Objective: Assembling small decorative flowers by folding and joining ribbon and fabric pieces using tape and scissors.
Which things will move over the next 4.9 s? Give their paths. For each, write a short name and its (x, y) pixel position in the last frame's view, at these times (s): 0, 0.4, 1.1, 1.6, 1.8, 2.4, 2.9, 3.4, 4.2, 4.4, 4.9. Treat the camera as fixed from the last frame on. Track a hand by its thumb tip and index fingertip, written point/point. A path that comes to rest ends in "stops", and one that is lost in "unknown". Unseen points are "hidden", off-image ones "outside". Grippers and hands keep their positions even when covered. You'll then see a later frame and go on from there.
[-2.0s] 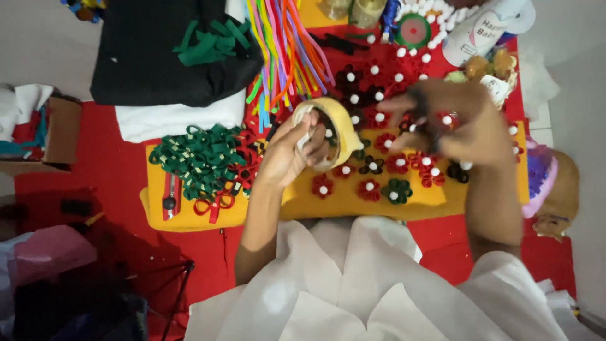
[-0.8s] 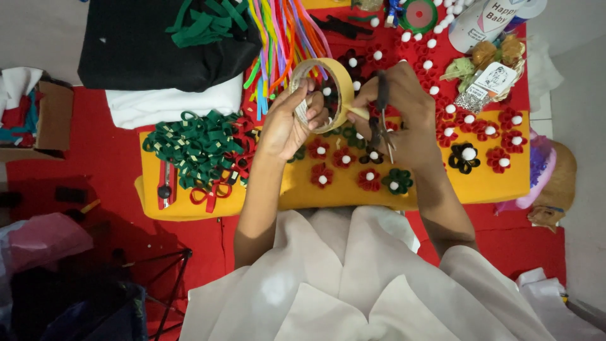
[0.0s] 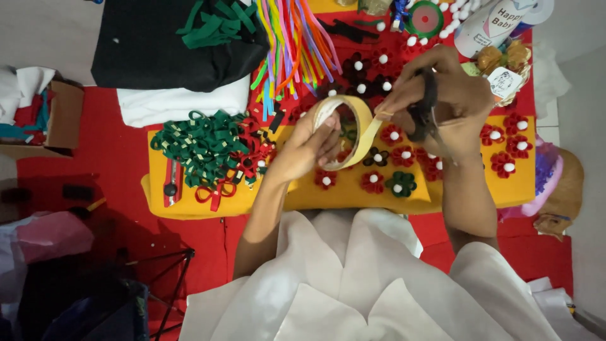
roll of yellowish tape: (342, 133) (350, 142) (377, 152) (347, 168) (343, 135) (342, 137) (337, 107) (330, 70) (323, 28) stops
black-handled scissors: (429, 118) (469, 77) (488, 94) (470, 47) (415, 119) (396, 114) (390, 71) (389, 55) (376, 53) (378, 70) (347, 129)
strip of yellowish tape: hidden hidden hidden hidden hidden hidden (344, 39) (334, 28) (320, 13) (317, 9) (338, 71)
left hand: (334, 121)/(339, 120) (336, 150)/(340, 126) (390, 147)/(388, 130) (362, 121)/(361, 121) (331, 95)/(324, 91) (340, 94)/(341, 82) (332, 44)/(336, 42) unknown
right hand: (377, 119)/(389, 106) (398, 85)/(415, 78) (415, 104)/(406, 72) (402, 99)/(434, 36) (414, 161)/(434, 118) (428, 131)/(445, 112) (407, 81)/(418, 69) (384, 71)/(408, 65) (361, 75)/(363, 74) (356, 88)/(359, 86) (323, 148)/(335, 135)

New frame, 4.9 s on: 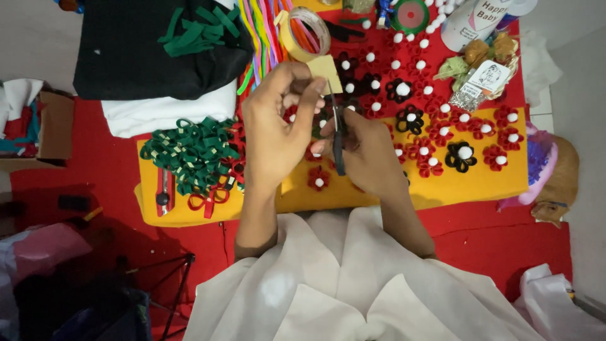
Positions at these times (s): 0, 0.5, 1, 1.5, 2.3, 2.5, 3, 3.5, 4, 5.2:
black-handled scissors: (338, 131) (343, 134) (347, 133) (347, 135) (352, 133) (346, 136) (346, 139) (411, 108) (416, 119) (355, 124)
strip of yellowish tape: (325, 75) (332, 83) (333, 84) (333, 104) (330, 118) (292, 98) (248, 76) (271, 103) (271, 94) (257, 97)
strip of yellowish tape: hidden hidden hidden hidden (355, 104) (347, 107) (325, 92) (346, 105) (331, 113) (332, 95)
left hand: (320, 88)/(315, 84) (326, 95)/(321, 91) (326, 99)/(323, 97) (334, 115)/(328, 116) (341, 134)/(328, 125) (339, 128)/(302, 97) (314, 95)/(260, 85) (328, 121)/(277, 105) (342, 123)/(285, 98) (321, 120)/(275, 90)
right hand: (315, 151)/(327, 138) (322, 151)/(339, 146) (324, 147)/(344, 146) (325, 152)/(343, 147) (334, 147)/(346, 140) (324, 154)/(343, 140) (321, 167)/(349, 149) (356, 111)/(363, 99) (358, 118)/(366, 114) (329, 142)/(350, 139)

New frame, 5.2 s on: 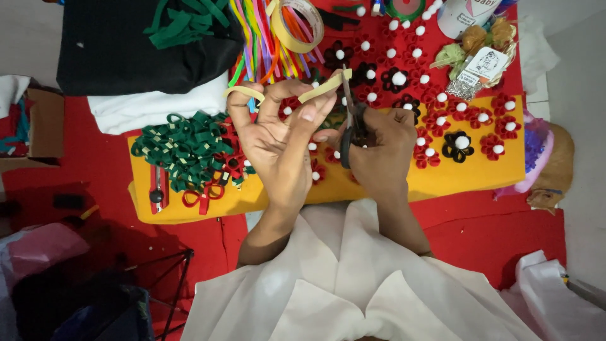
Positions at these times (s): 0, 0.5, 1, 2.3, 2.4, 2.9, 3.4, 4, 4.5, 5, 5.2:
black-handled scissors: (349, 117) (354, 115) (347, 144) (364, 131) (360, 125) (359, 123) (360, 122) (353, 142) (345, 154) (340, 159) (363, 136)
strip of yellowish tape: (245, 91) (244, 90) (239, 79) (251, 104) (262, 116) (285, 137) (285, 137) (258, 111) (251, 97) (250, 104) (249, 111)
strip of yellowish tape: (324, 87) (321, 88) (330, 87) (332, 70) (332, 70) (342, 77) (342, 78) (333, 66) (353, 74) (338, 69) (329, 65)
tiny snippet of yellowish tape: hidden hidden hidden hidden hidden hidden hidden hidden (323, 115) (309, 109) (308, 110)
left hand: (313, 114)/(265, 83) (305, 115)/(261, 83) (274, 136)/(244, 75) (299, 167)/(260, 101) (310, 192)/(276, 110) (339, 214)/(297, 129) (343, 210)/(297, 131) (299, 187)/(273, 103) (265, 187)/(263, 89) (290, 188)/(267, 96) (288, 195)/(268, 102)
right hand: (324, 136)/(344, 133) (332, 137)/(347, 123) (337, 167)/(343, 164) (321, 148)/(359, 119) (320, 139)/(357, 118) (328, 137)/(357, 131) (335, 134)/(356, 131) (329, 163)/(345, 153) (348, 178)/(349, 189) (334, 188)/(331, 179) (335, 159)/(346, 146)

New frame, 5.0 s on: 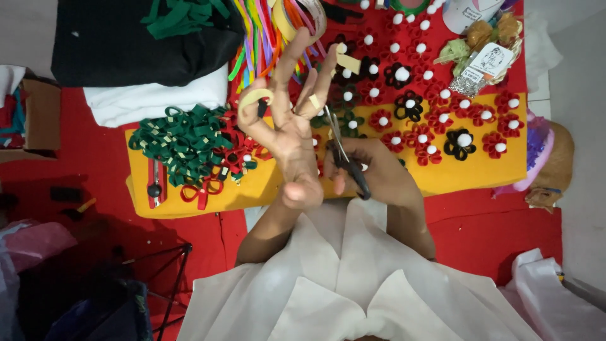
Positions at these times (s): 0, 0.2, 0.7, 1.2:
black-handled scissors: (343, 154) (367, 131) (357, 119) (355, 116)
strip of yellowish tape: (254, 96) (252, 103) (272, 119) (273, 121)
left hand: (294, 184)/(271, 88) (292, 192)/(273, 94) (324, 212)/(289, 110) (324, 212)/(284, 110)
right hand: (336, 184)/(333, 175) (337, 154)/(349, 141) (328, 137)/(351, 137) (330, 134)/(351, 134)

